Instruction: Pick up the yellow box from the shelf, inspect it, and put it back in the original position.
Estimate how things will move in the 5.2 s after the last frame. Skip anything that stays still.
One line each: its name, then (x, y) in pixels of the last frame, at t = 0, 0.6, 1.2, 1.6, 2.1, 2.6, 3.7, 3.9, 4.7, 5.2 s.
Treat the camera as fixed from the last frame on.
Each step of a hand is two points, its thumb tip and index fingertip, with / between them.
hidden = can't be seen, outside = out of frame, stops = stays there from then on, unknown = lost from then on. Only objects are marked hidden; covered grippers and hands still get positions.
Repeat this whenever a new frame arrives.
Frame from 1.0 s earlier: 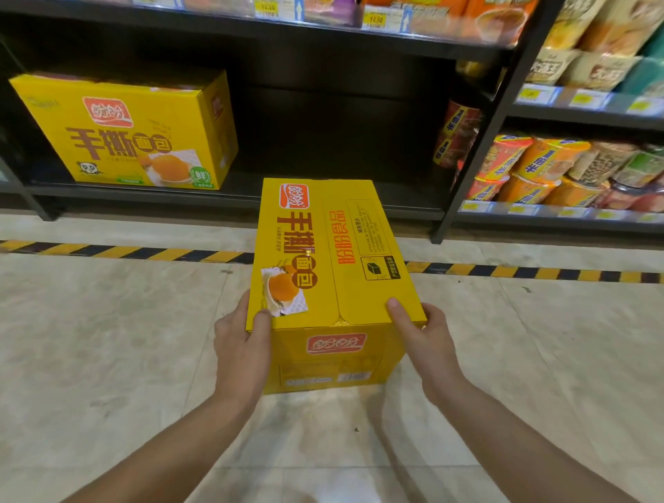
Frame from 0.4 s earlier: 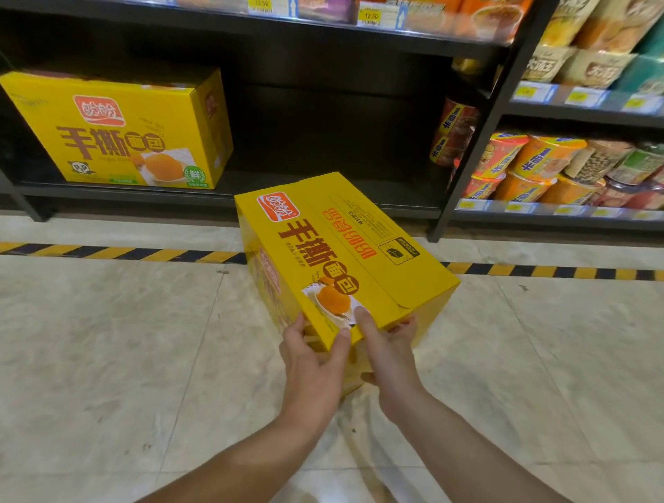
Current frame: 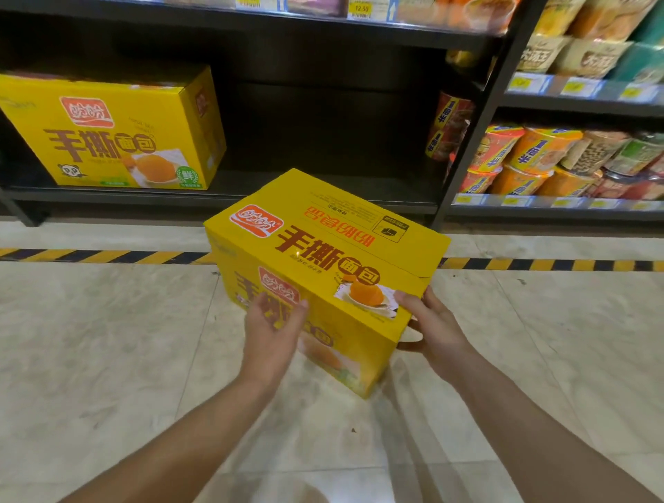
yellow bread box: (324, 275) (318, 274) (341, 275) (342, 277) (342, 278) (331, 281) (333, 229) (330, 220) (334, 239) (331, 298)
left hand: (304, 299)/(271, 287) (253, 267)/(203, 245) (269, 297)/(228, 297) (273, 342)/(240, 327) (284, 339)/(245, 309) (256, 322)/(243, 311) (239, 249)/(227, 225) (243, 225)/(232, 210) (243, 269)/(231, 245) (247, 370)/(237, 352)
right hand: (394, 292)/(400, 276) (408, 288)/(412, 285) (415, 257)/(447, 278) (428, 244)/(451, 247) (430, 245)/(453, 249) (407, 323)/(438, 300) (421, 257)/(431, 240) (417, 235)/(421, 226) (421, 275)/(433, 257) (405, 367)/(424, 337)

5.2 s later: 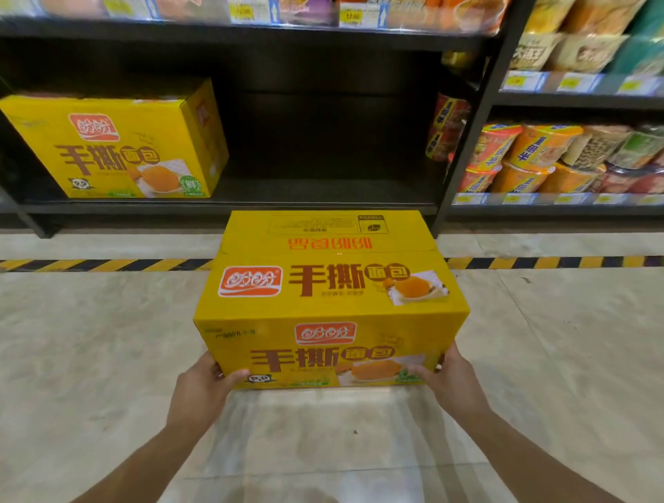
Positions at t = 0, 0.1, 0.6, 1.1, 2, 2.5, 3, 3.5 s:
yellow bread box: (330, 300) (330, 298) (329, 297) (317, 225) (337, 129) (339, 134) (337, 137) (338, 131)
left hand: (248, 373)/(238, 355) (258, 369)/(241, 352) (235, 294)/(224, 288) (224, 223)/(219, 223) (266, 123)/(260, 124) (283, 144)/(264, 135) (289, 162)/(271, 153) (292, 155)/(272, 147)
right hand: (406, 367)/(424, 337) (404, 367)/(420, 339) (428, 291)/(435, 290) (421, 218)/(430, 220) (413, 121)/(417, 127) (398, 142)/(418, 142) (388, 161)/(412, 150) (388, 155)/(410, 144)

